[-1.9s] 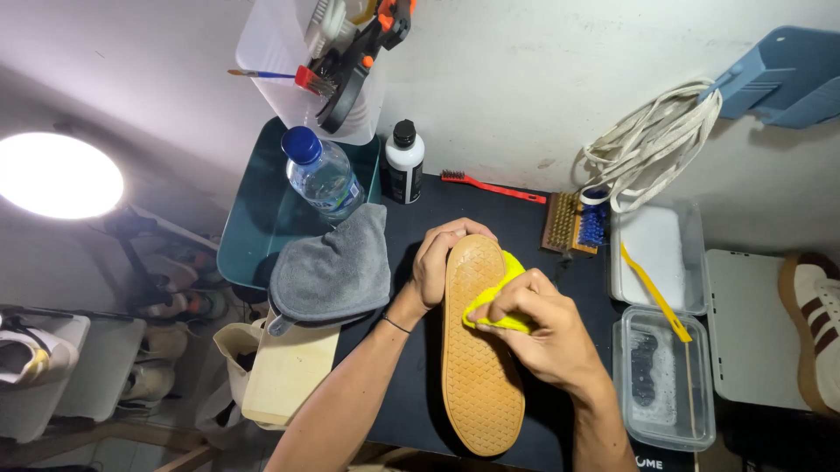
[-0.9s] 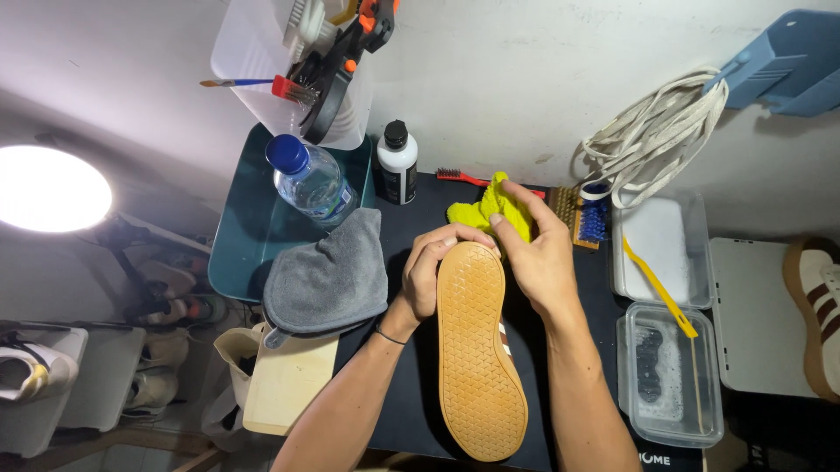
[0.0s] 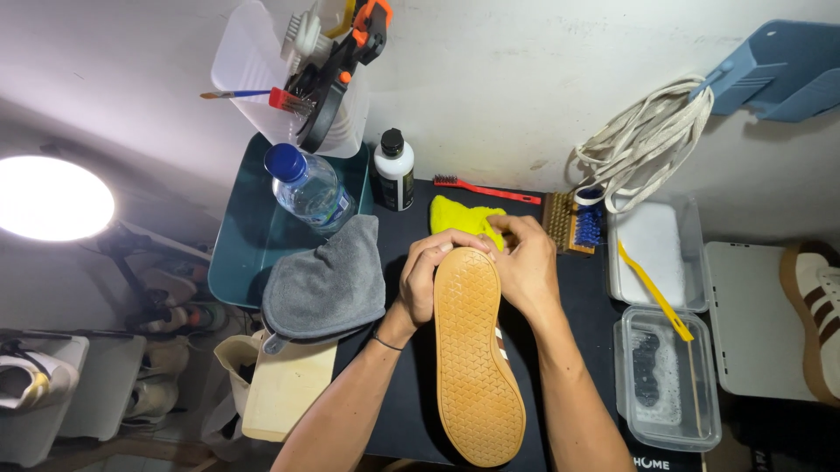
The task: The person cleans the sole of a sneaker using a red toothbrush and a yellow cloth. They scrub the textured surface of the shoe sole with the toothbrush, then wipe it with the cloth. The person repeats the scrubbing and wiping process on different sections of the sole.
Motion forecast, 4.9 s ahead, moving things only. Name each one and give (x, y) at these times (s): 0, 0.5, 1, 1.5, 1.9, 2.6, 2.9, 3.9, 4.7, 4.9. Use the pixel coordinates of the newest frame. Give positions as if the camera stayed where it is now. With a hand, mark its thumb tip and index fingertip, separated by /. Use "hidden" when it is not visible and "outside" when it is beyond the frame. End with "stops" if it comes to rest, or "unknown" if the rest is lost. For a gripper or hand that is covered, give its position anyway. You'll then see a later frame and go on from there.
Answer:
sneaker with tan gum sole: (475, 357) (478, 357) (477, 358) (475, 362) (483, 380) (503, 381) (501, 381) (483, 373) stops
red toothbrush: (488, 190) (484, 192) (481, 202) (499, 200) (564, 300) (672, 393) (673, 395) (545, 360) stops
left hand: (447, 245)/(490, 247) (450, 242)/(490, 245) (448, 243)/(488, 246) (445, 248)/(486, 249) (470, 259)/(512, 267) (499, 264)/(531, 281) (498, 264)/(529, 283) (474, 257)/(512, 275) stops
right hand: (480, 240)/(491, 219) (502, 201)/(488, 195) (489, 209)/(492, 202) (512, 214)/(506, 200) (562, 305)/(543, 280) (657, 383)/(642, 358) (660, 389)/(650, 359) (538, 356)/(533, 317) (532, 360)/(528, 319) (536, 367)/(530, 323)

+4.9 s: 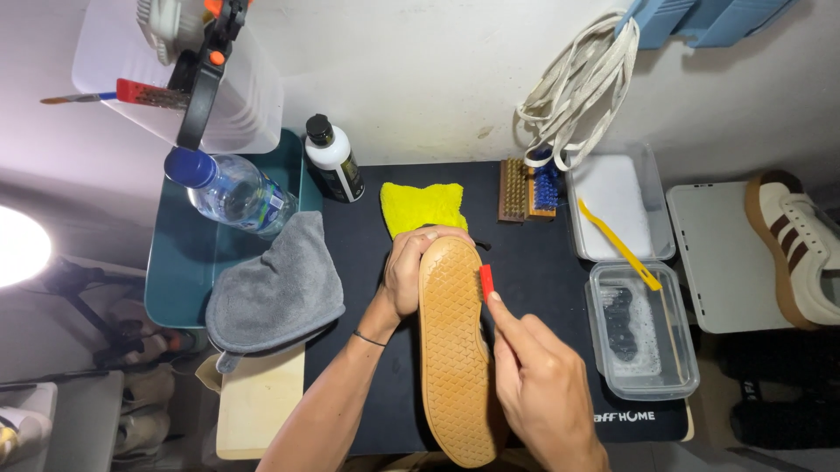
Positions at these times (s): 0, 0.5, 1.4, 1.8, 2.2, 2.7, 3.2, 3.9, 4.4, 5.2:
sneaker with tan gum sole: (457, 350) (460, 349) (458, 351) (458, 352) (457, 354) (459, 353) (456, 354) (457, 355) (458, 355) (424, 362)
red toothbrush: (504, 334) (519, 335) (536, 309) (528, 283) (531, 257) (528, 244) (543, 249) (557, 305) (575, 327) (537, 298)
right hand: (503, 337)/(491, 294) (514, 339)/(496, 301) (522, 307)/(492, 276) (506, 284)/(474, 255) (522, 258)/(482, 243) (509, 244)/(484, 247) (525, 249)/(499, 252) (543, 307)/(504, 281) (554, 326)/(517, 306) (486, 311)/(489, 310)

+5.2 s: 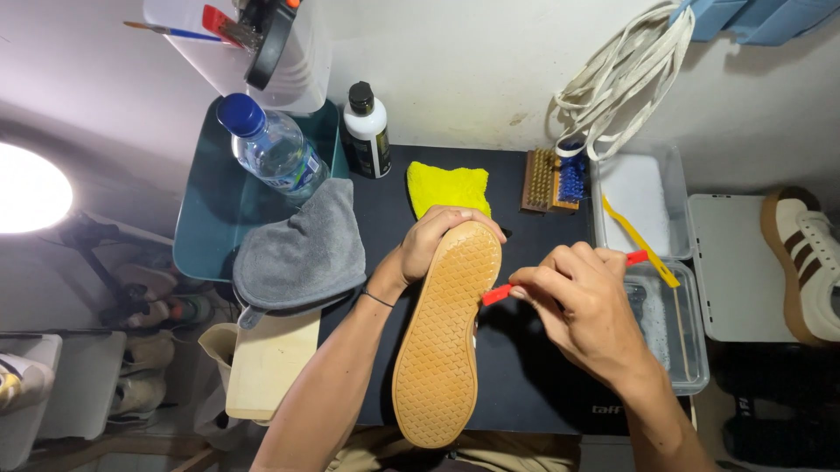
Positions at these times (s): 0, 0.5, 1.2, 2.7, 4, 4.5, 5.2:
red toothbrush: (564, 277) (560, 261) (568, 244) (576, 230) (556, 276) (566, 269) (568, 247)
right hand: (512, 286)/(515, 285) (510, 272)/(515, 275) (516, 256)/(522, 260) (525, 236)/(527, 236) (509, 283)/(514, 286) (515, 273)/(519, 276) (517, 257)/(521, 258)

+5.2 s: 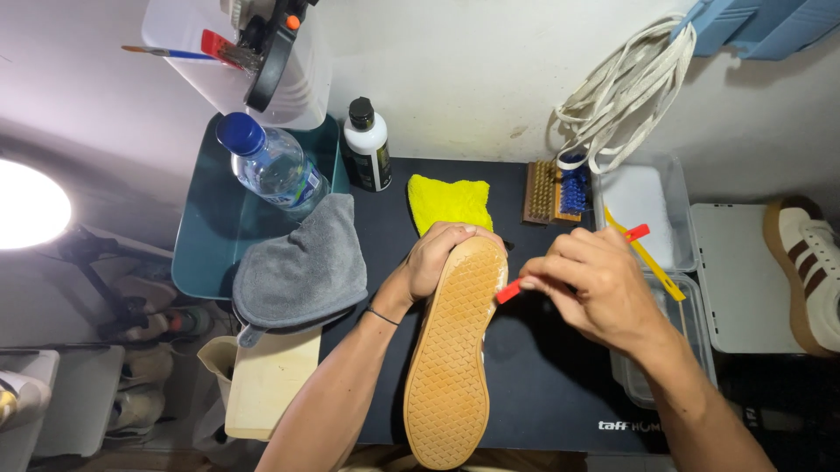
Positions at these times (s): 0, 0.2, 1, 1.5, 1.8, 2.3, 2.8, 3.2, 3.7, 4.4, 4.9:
red toothbrush: (572, 264) (571, 257) (574, 225) (582, 249) (584, 266) (582, 270) (564, 223) (567, 210) (560, 208) (560, 214) (587, 237)
left hand: (472, 223)/(509, 244) (471, 224)/(509, 245) (473, 223)/(510, 243) (475, 225)/(512, 246) (473, 224)/(512, 243) (474, 223)/(513, 244) (462, 224)/(492, 242) (473, 225)/(502, 247) (472, 226)/(491, 253) (471, 227)/(489, 257) (475, 224)/(512, 248)
right hand: (521, 274)/(525, 275) (521, 273)/(528, 274) (527, 244)/(528, 243) (532, 258)/(532, 256) (530, 267)/(532, 265) (530, 274)/(532, 272) (514, 232)/(514, 227) (518, 227)/(519, 225) (508, 226)/(509, 220) (508, 230)/(508, 226) (535, 253)/(535, 248)

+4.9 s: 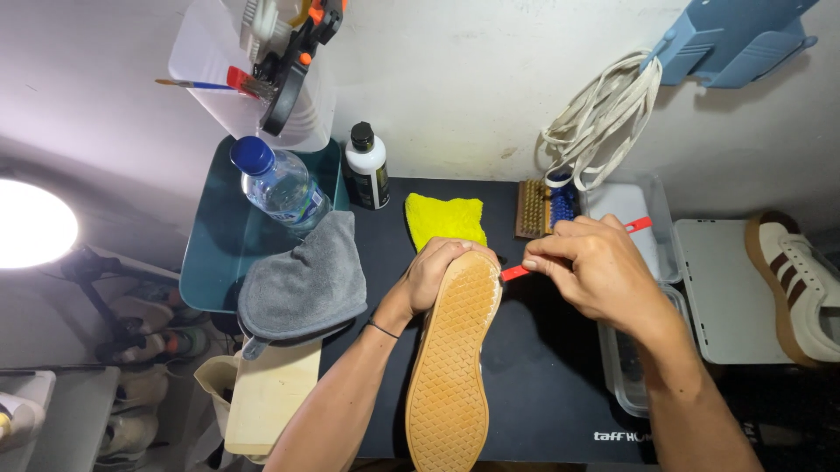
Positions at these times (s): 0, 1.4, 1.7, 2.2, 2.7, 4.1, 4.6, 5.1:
red toothbrush: (575, 249) (577, 264) (579, 260) (580, 256) (578, 247) (557, 225) (573, 263) (574, 306)
right hand: (527, 265)/(527, 260) (527, 267)/(526, 266) (531, 262)/(527, 261) (529, 258)/(531, 258) (526, 263)/(532, 264) (508, 242)/(509, 238) (522, 272)/(522, 270) (523, 300)/(525, 301)

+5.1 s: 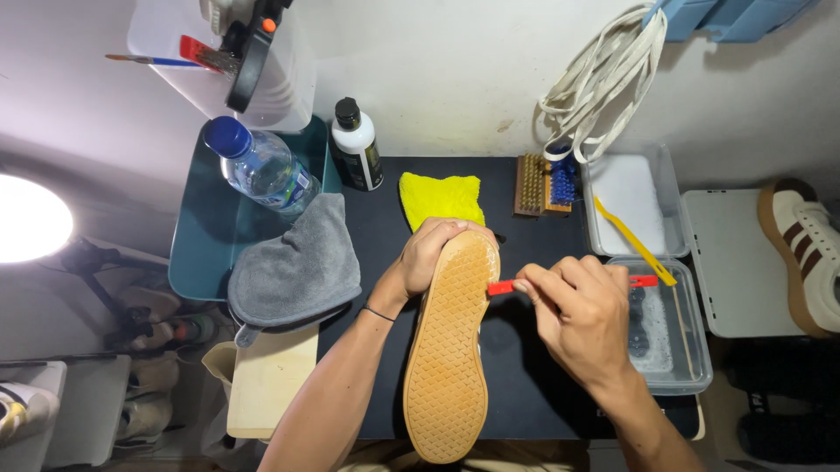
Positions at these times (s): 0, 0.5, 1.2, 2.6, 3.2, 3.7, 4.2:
red toothbrush: (572, 285) (573, 281) (578, 245) (564, 231) (569, 261) (561, 280) (562, 270)
right hand: (520, 280)/(521, 280) (521, 277)/(525, 280) (528, 248)/(527, 246) (516, 244)/(515, 242) (518, 267)/(517, 265) (511, 286)/(513, 289) (512, 277)/(514, 277)

